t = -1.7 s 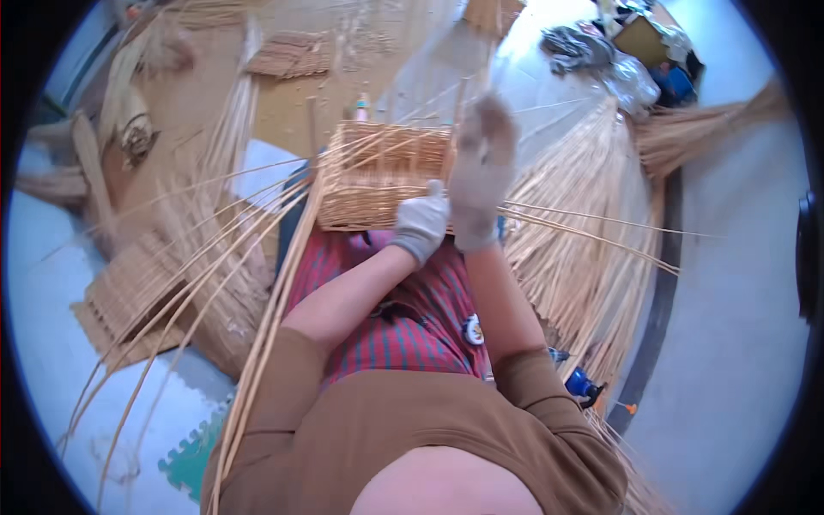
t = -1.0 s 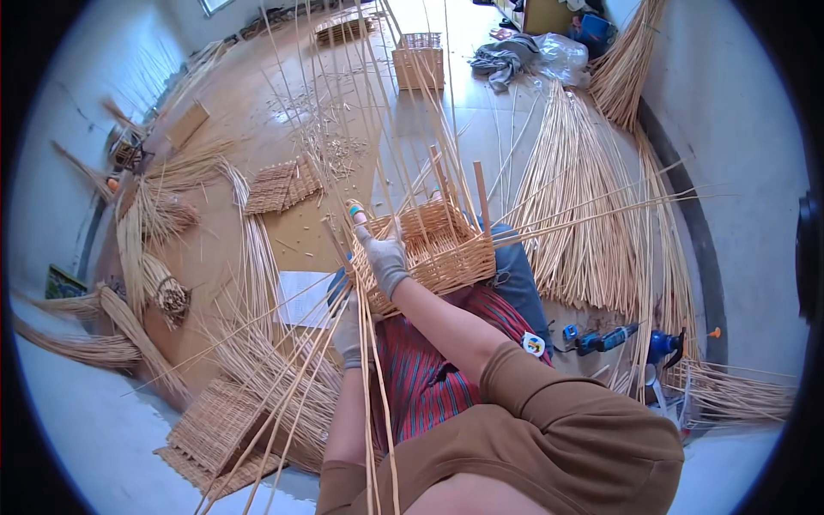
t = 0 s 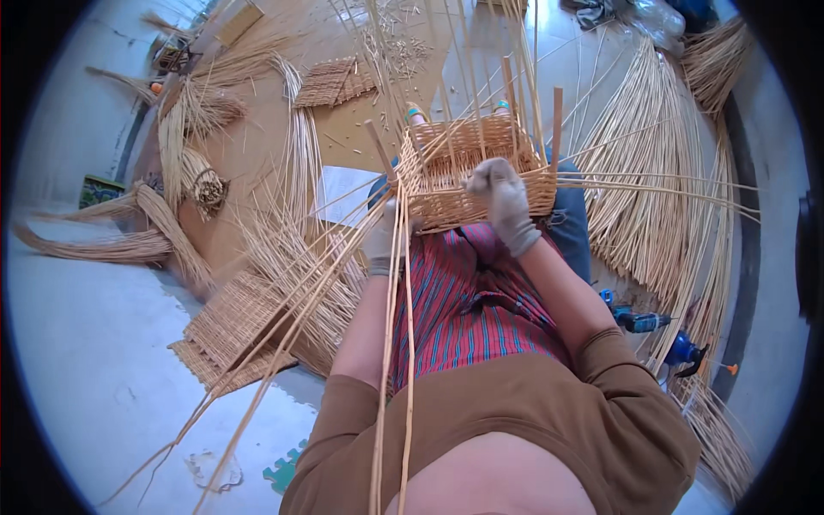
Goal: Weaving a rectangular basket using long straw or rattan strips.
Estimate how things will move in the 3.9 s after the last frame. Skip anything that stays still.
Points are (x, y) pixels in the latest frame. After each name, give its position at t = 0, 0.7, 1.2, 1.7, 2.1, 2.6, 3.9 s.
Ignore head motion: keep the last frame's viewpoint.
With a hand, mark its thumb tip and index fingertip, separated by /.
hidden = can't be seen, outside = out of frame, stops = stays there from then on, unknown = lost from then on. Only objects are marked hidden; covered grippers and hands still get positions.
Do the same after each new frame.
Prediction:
partly woven rectangular rattan basket: (474, 174) (465, 175) (476, 171) (461, 176) (458, 173) (452, 182) (458, 173)
left hand: (410, 213)/(396, 214) (440, 181)/(440, 183) (437, 176)/(425, 165) (487, 167)/(482, 183) (446, 206)/(438, 198) (393, 255)/(399, 244) (420, 184)/(407, 175)
right hand: (488, 161)/(475, 175) (486, 135)/(493, 107) (544, 159)/(543, 159) (500, 127)/(503, 93) (516, 193)/(515, 142) (408, 346)/(383, 322) (399, 112)/(402, 71)

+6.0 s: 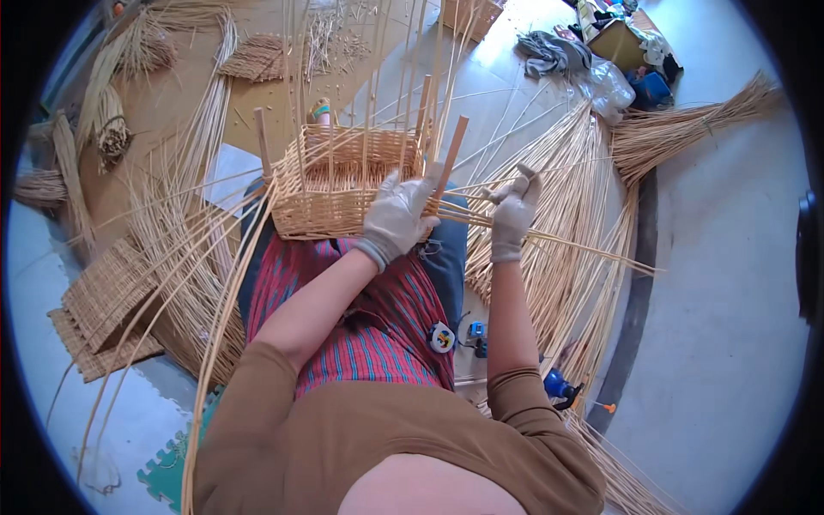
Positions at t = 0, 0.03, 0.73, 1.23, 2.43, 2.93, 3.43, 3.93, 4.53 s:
left hand: (429, 205)/(430, 163) (430, 209)/(434, 167) (456, 144)/(441, 111) (292, 204)/(280, 195) (329, 183)/(332, 189) (342, 172)/(333, 178) (382, 180)/(376, 192) (308, 216)/(306, 209) (273, 220)/(273, 212)
right hand: (524, 181)/(519, 170) (522, 179)/(518, 167) (434, 186)/(449, 183) (385, 203)/(390, 194) (341, 113)/(348, 74) (413, 186)/(414, 183) (390, 133)/(394, 97) (396, 214)/(403, 167) (296, 309)/(310, 301)

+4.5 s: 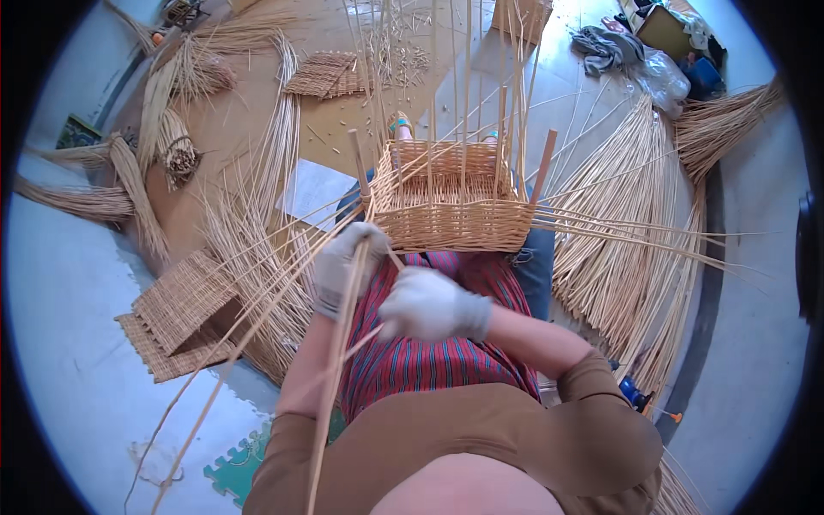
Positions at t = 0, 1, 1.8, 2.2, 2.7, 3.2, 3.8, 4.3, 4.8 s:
left hand: (370, 234)/(369, 226) (396, 188)/(381, 176) (453, 196)/(447, 180) (493, 226)/(504, 204) (380, 232)/(369, 199) (376, 233)/(367, 204) (407, 213)/(399, 189) (413, 190)/(409, 191) (417, 192)/(410, 184)
right hand: (394, 320)/(408, 312) (516, 211)/(519, 193) (536, 179)/(545, 166) (492, 124)/(522, 87) (394, 136)/(441, 149) (381, 113)/(393, 101) (492, 184)/(484, 184) (445, 149)/(452, 108) (499, 176)/(505, 157)

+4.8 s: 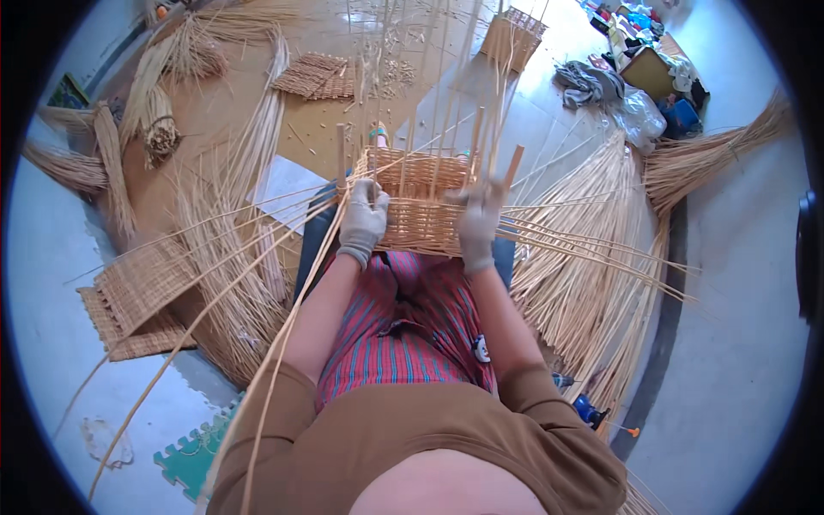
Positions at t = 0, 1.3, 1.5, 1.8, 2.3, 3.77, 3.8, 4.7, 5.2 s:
left hand: (382, 197)/(376, 188) (335, 218)/(325, 210) (338, 238)/(341, 230) (349, 218)/(366, 187) (371, 218)/(362, 200) (417, 196)/(412, 193) (418, 194)/(412, 181) (474, 224)/(489, 192) (505, 162)/(499, 135)
right hand: (461, 184)/(469, 168) (339, 279)/(327, 243) (312, 288)/(318, 270) (326, 294)/(339, 289) (496, 211)/(490, 208) (511, 199)/(518, 187) (513, 210)/(517, 202) (488, 229)/(486, 206) (482, 201)/(498, 200)

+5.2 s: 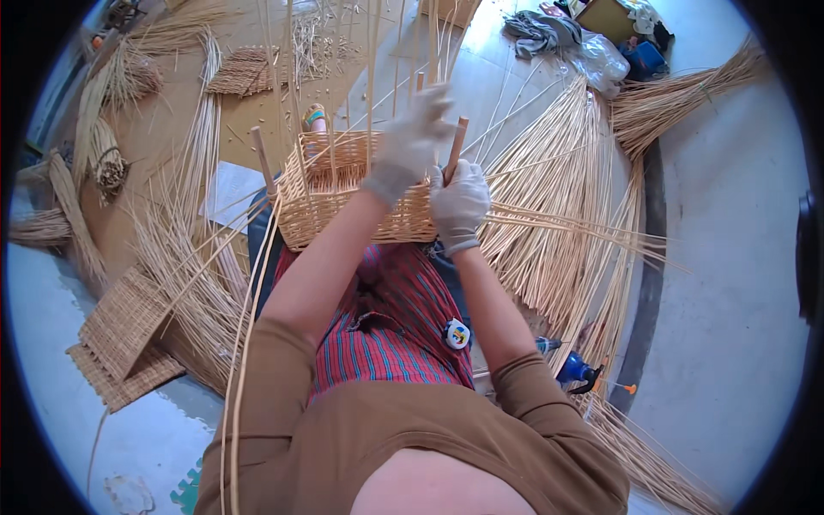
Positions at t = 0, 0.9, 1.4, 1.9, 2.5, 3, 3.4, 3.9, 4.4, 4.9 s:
left hand: (449, 130)/(440, 101) (434, 205)/(432, 169) (445, 185)/(450, 169) (429, 181)/(435, 174) (389, 163)/(414, 158) (408, 159)/(425, 166) (428, 124)/(429, 118) (354, 212)/(354, 200) (295, 219)/(279, 205) (290, 225)/(280, 206)
right hand: (433, 173)/(451, 170) (483, 82)/(481, 76) (512, 186)/(506, 190) (417, 161)/(413, 143) (439, 195)/(462, 172) (433, 193)/(449, 169) (436, 180)/(452, 181) (438, 170)/(451, 169) (306, 173)/(311, 162) (280, 305)/(250, 299)

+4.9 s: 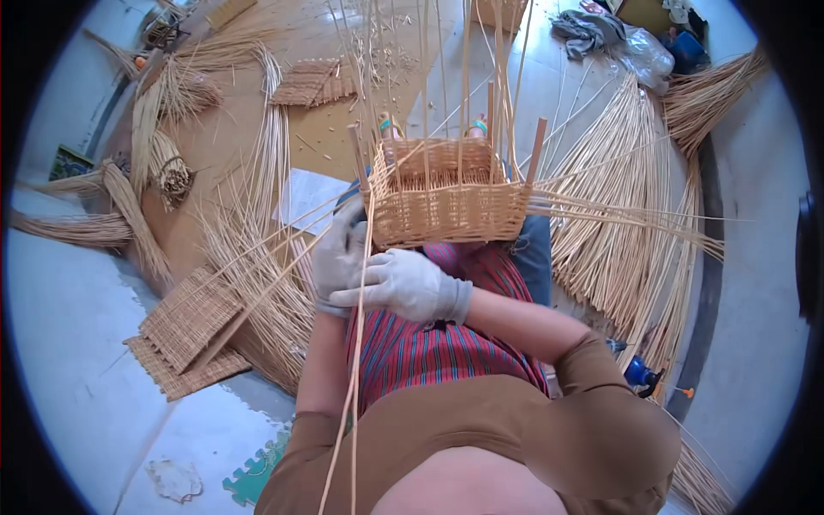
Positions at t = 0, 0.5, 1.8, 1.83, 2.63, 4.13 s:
left hand: (373, 230)/(362, 211) (394, 220)/(395, 194) (429, 213)/(425, 193) (411, 213)/(403, 201) (390, 212)/(382, 190) (476, 205)/(491, 161)
right hand: (368, 305)/(337, 299) (465, 176)/(470, 172) (484, 201)/(483, 154) (483, 200)/(483, 154) (464, 216)/(457, 215) (532, 150)/(539, 133)

